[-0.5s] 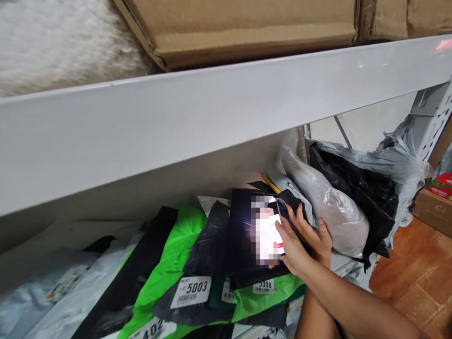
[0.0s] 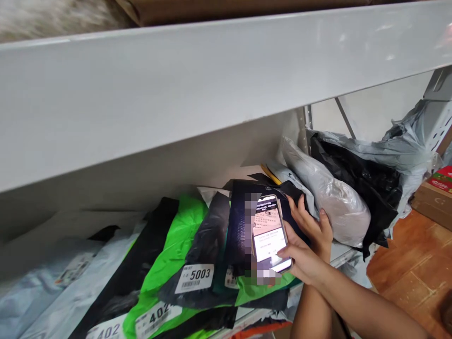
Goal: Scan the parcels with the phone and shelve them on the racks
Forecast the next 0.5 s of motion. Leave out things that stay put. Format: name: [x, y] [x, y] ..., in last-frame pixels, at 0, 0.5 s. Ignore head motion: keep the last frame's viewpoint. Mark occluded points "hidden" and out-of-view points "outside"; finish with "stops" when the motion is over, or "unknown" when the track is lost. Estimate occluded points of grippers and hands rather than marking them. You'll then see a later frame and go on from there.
smartphone: [268, 237] [267, 260]

